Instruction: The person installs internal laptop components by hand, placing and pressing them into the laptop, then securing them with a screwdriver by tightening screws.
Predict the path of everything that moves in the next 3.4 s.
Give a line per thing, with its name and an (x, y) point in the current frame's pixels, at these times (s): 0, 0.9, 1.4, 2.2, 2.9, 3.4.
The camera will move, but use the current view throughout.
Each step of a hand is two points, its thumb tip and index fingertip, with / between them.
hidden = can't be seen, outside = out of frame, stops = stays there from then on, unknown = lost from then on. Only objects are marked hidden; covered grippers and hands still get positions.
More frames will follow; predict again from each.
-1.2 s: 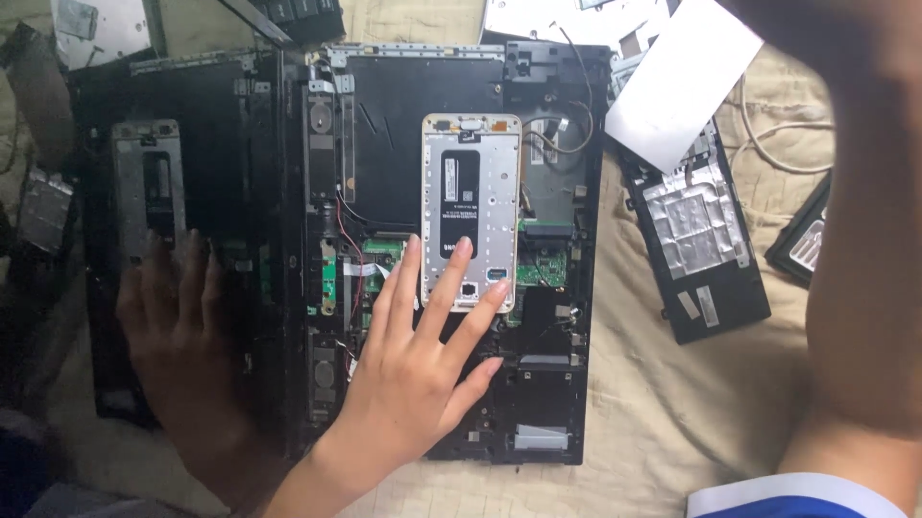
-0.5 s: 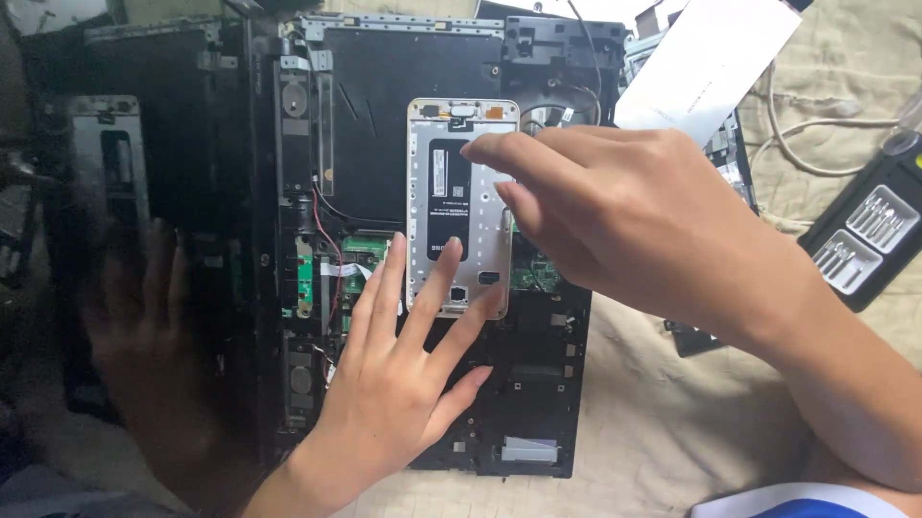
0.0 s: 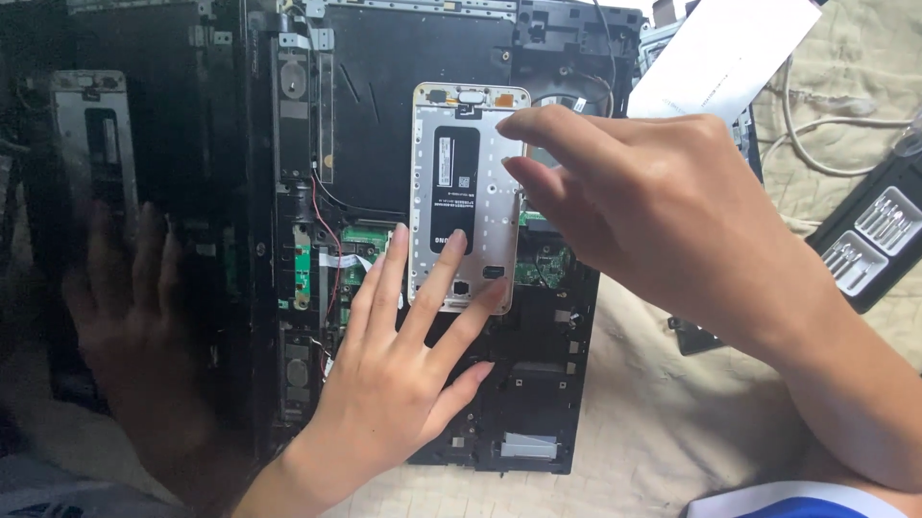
right hand: (529, 166)/(517, 133) (518, 162)/(532, 132) (540, 195)/(479, 98) (527, 184)/(503, 149) (548, 189)/(492, 141) (541, 188)/(480, 141)

